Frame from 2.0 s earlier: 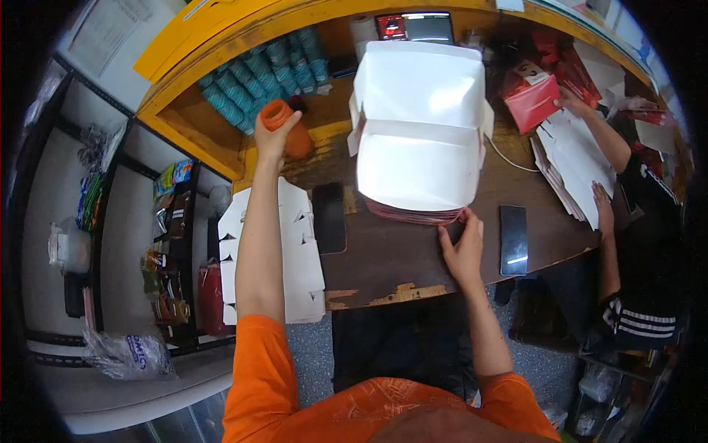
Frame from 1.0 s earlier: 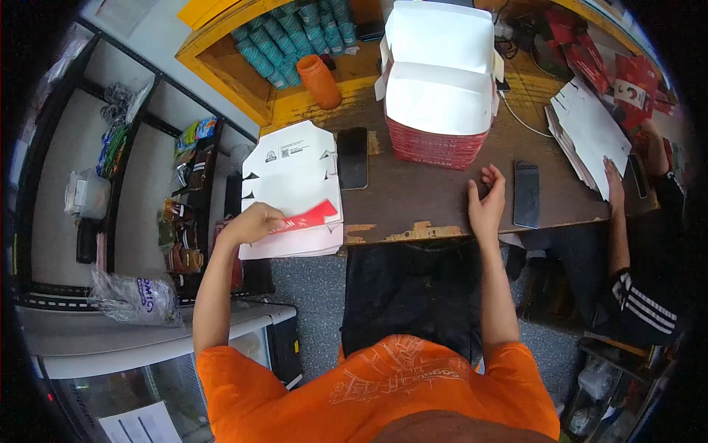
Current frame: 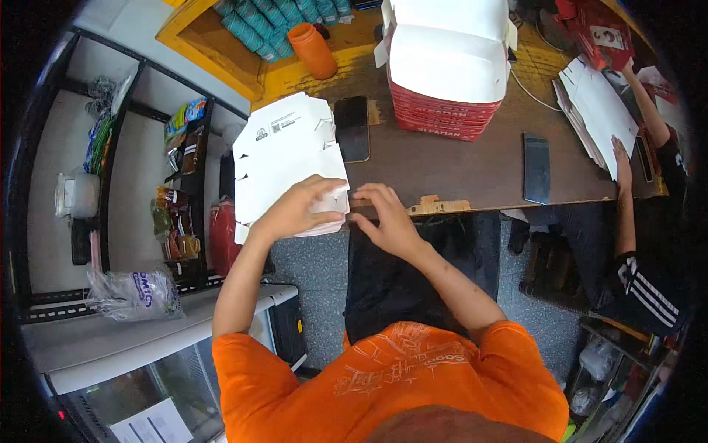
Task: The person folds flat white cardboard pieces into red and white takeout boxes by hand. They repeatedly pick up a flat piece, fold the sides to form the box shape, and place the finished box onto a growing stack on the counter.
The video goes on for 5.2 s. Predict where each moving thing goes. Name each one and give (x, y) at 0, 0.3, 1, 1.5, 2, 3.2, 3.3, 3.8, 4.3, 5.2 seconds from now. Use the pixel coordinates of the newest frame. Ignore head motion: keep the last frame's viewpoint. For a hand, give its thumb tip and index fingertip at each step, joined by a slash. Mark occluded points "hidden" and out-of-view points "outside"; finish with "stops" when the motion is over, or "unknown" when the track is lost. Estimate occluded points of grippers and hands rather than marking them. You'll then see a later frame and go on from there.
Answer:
red and white takeout box: (287, 166) (290, 165) (291, 164) (295, 158) (316, 191) (411, 253) (415, 251) (414, 244) (420, 250) (436, 230)
left hand: (340, 219)/(343, 188) (338, 217)/(339, 189) (340, 218)/(343, 200) (291, 182)/(291, 184) (306, 278)/(302, 260) (431, 255)/(434, 252) (434, 255)/(438, 254) (431, 251)/(441, 245) (397, 305)/(416, 283) (420, 227)/(418, 218)
right hand: (359, 216)/(361, 195) (360, 220)/(365, 197) (358, 230)/(354, 206) (328, 237)/(325, 216) (346, 317)/(334, 243) (447, 268)/(452, 267) (443, 264)/(452, 268) (446, 234)/(447, 237) (443, 221)/(442, 223) (427, 247)/(430, 237)

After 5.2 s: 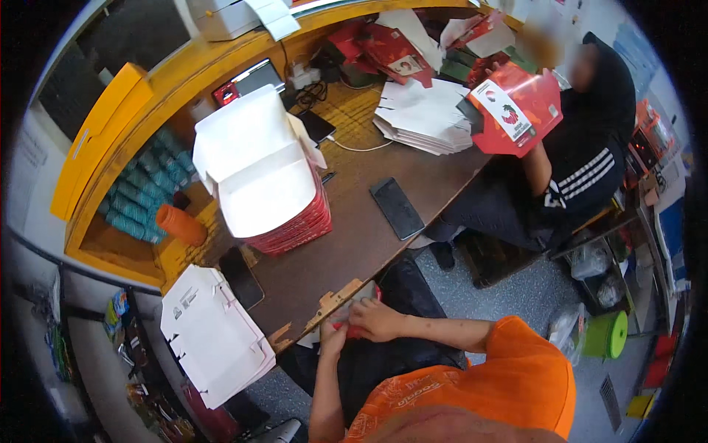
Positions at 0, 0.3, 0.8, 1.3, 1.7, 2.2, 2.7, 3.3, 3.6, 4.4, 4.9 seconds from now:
red and white takeout box: (350, 316) (344, 319) (346, 311) (358, 319) (356, 324) (343, 316) (358, 315) (357, 337) (366, 318) (430, 334) (393, 349)
left hand: (345, 317)/(340, 310) (336, 317)/(333, 312) (361, 315)/(335, 296) (369, 333)/(353, 312) (367, 342)/(354, 318) (327, 328)/(308, 317) (368, 330)/(361, 331) (355, 335)/(353, 347) (351, 321)/(347, 320) (408, 333)/(408, 328) (382, 346)/(367, 335)
right hand: (358, 329)/(355, 321) (352, 327)/(345, 319) (348, 301)/(342, 296) (344, 290)/(342, 295) (346, 301)/(337, 293) (354, 293)/(349, 288) (372, 290)/(366, 288) (356, 333)/(351, 330) (373, 308)/(368, 303) (464, 324)/(451, 322) (414, 321)/(399, 303)

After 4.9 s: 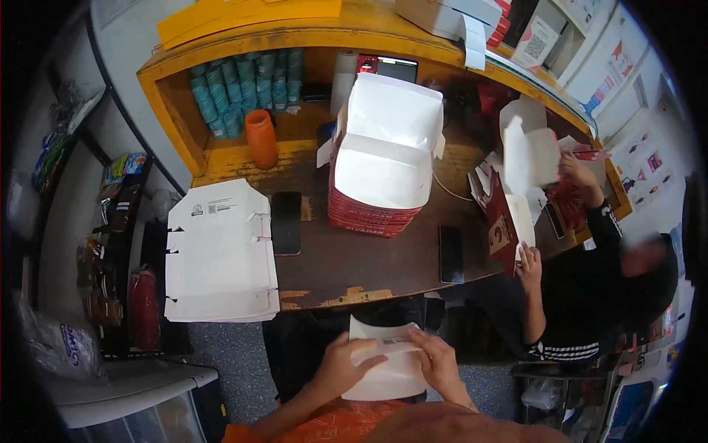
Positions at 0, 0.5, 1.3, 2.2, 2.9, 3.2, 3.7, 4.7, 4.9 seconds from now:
red and white takeout box: (387, 365) (453, 263) (376, 147) (366, 150) (367, 147) (370, 148) (367, 148) (372, 155) (365, 151)
left hand: (383, 358)/(374, 341) (424, 218)/(431, 195) (316, 169)/(312, 147) (378, 218)/(365, 210) (375, 219)/(359, 213) (369, 214)/(360, 203) (376, 207)/(389, 163) (341, 144)/(340, 119) (315, 140)/(330, 102)
right hand: (416, 352)/(416, 331) (462, 322)/(525, 264) (394, 211)/(409, 162) (386, 227)/(393, 220) (383, 231)/(388, 223) (378, 233)/(382, 224) (386, 222)/(398, 210) (398, 214)/(400, 194) (386, 219)/(389, 193)

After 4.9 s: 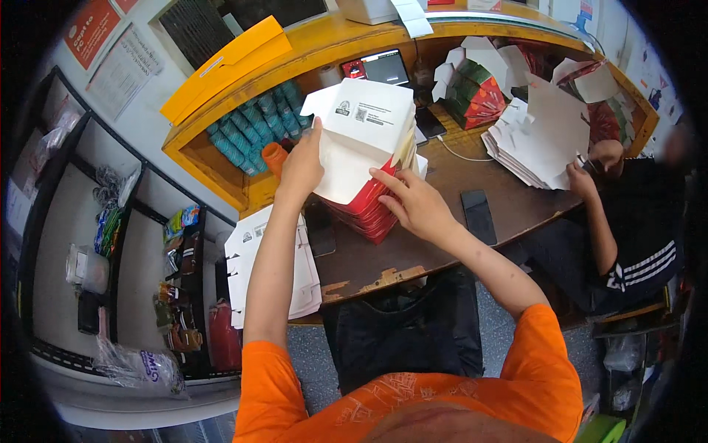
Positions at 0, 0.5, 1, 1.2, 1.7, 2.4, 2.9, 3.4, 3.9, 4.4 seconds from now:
red and white takeout box: (356, 148) (358, 152) (351, 163) (350, 163) (354, 162) (358, 159) (357, 158) (354, 159) (360, 144) (360, 141)
stack of nested red and white boxes: (365, 216) (365, 216) (365, 216) (365, 216) (367, 223) (370, 221) (371, 221) (368, 221) (375, 201) (373, 198)
left hand: (317, 153)/(318, 118) (315, 166)/(314, 134) (318, 172)/(311, 154) (317, 175)/(312, 162) (307, 195)/(328, 191) (313, 192)/(332, 191) (312, 192)/(329, 192) (312, 190)/(329, 190) (322, 184)/(334, 184) (298, 296)/(279, 257)
right hand: (388, 199)/(384, 176) (399, 180)/(403, 162) (401, 167)/(398, 155) (405, 173)/(403, 156) (415, 206)/(418, 190) (418, 204)/(411, 203) (419, 196)/(416, 189) (412, 195)/(413, 183) (396, 211)/(415, 181) (409, 223)/(426, 194)

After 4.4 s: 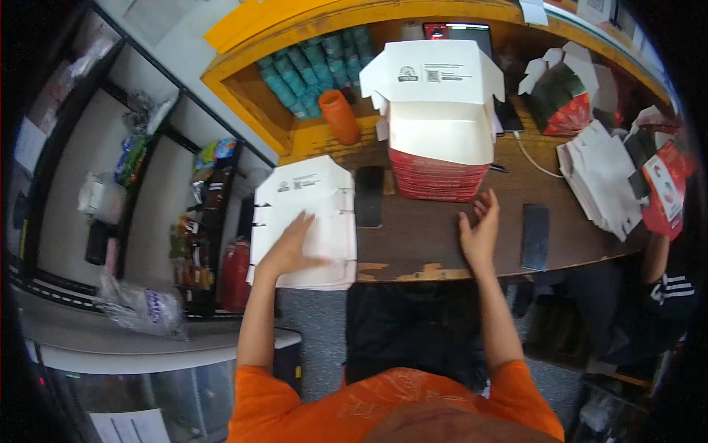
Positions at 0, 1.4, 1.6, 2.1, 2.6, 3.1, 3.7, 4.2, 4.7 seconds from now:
red and white takeout box: (306, 219) (398, 337) (388, 339) (374, 334) (401, 319) (397, 302) (409, 293) (432, 285) (428, 297)
left hand: (326, 264)/(313, 217) (432, 313)/(436, 316) (427, 324)/(431, 325) (422, 324)/(424, 326) (389, 376)/(423, 350) (407, 316)/(406, 319) (413, 291)/(411, 292) (434, 294)/(426, 274) (429, 312)/(429, 289)
right hand: (464, 215)/(489, 189) (465, 327)/(463, 320) (450, 330)/(451, 330) (431, 330)/(438, 332) (452, 291)/(449, 297) (451, 291)/(446, 295) (428, 300)/(431, 292) (444, 279)/(444, 275) (439, 270)/(435, 269)

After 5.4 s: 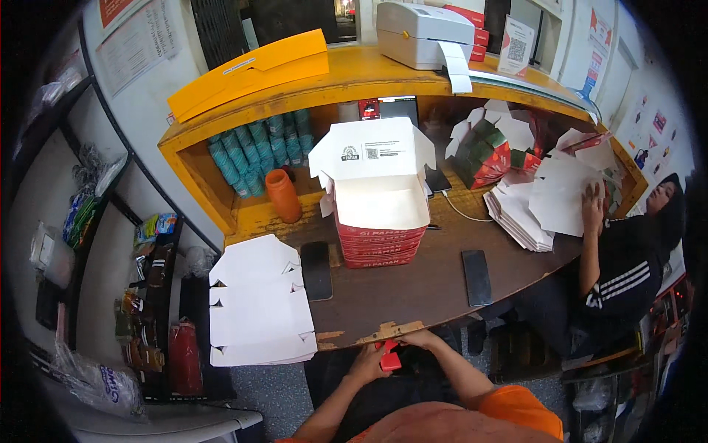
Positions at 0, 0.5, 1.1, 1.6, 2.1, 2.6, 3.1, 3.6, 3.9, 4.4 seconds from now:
red and white takeout box: (388, 357) (385, 353) (387, 357) (400, 370) (393, 377) (410, 378) (391, 393) (405, 353) (446, 335) (476, 307)
left hand: (390, 373)/(387, 347) (393, 364)/(376, 339) (354, 360)/(362, 352) (381, 381)/(368, 391) (384, 392)/(370, 398) (381, 381)/(377, 372) (370, 387)/(345, 379) (370, 331)/(369, 323) (405, 289)/(401, 270) (393, 230)/(389, 225)
right hand: (391, 338)/(389, 333) (391, 339)/(387, 330) (425, 351)/(424, 348) (415, 373)/(407, 365) (396, 393)/(392, 382) (432, 398)/(417, 385) (427, 386)/(430, 361) (421, 399)/(442, 342) (453, 382)/(486, 332) (470, 363)/(508, 318)

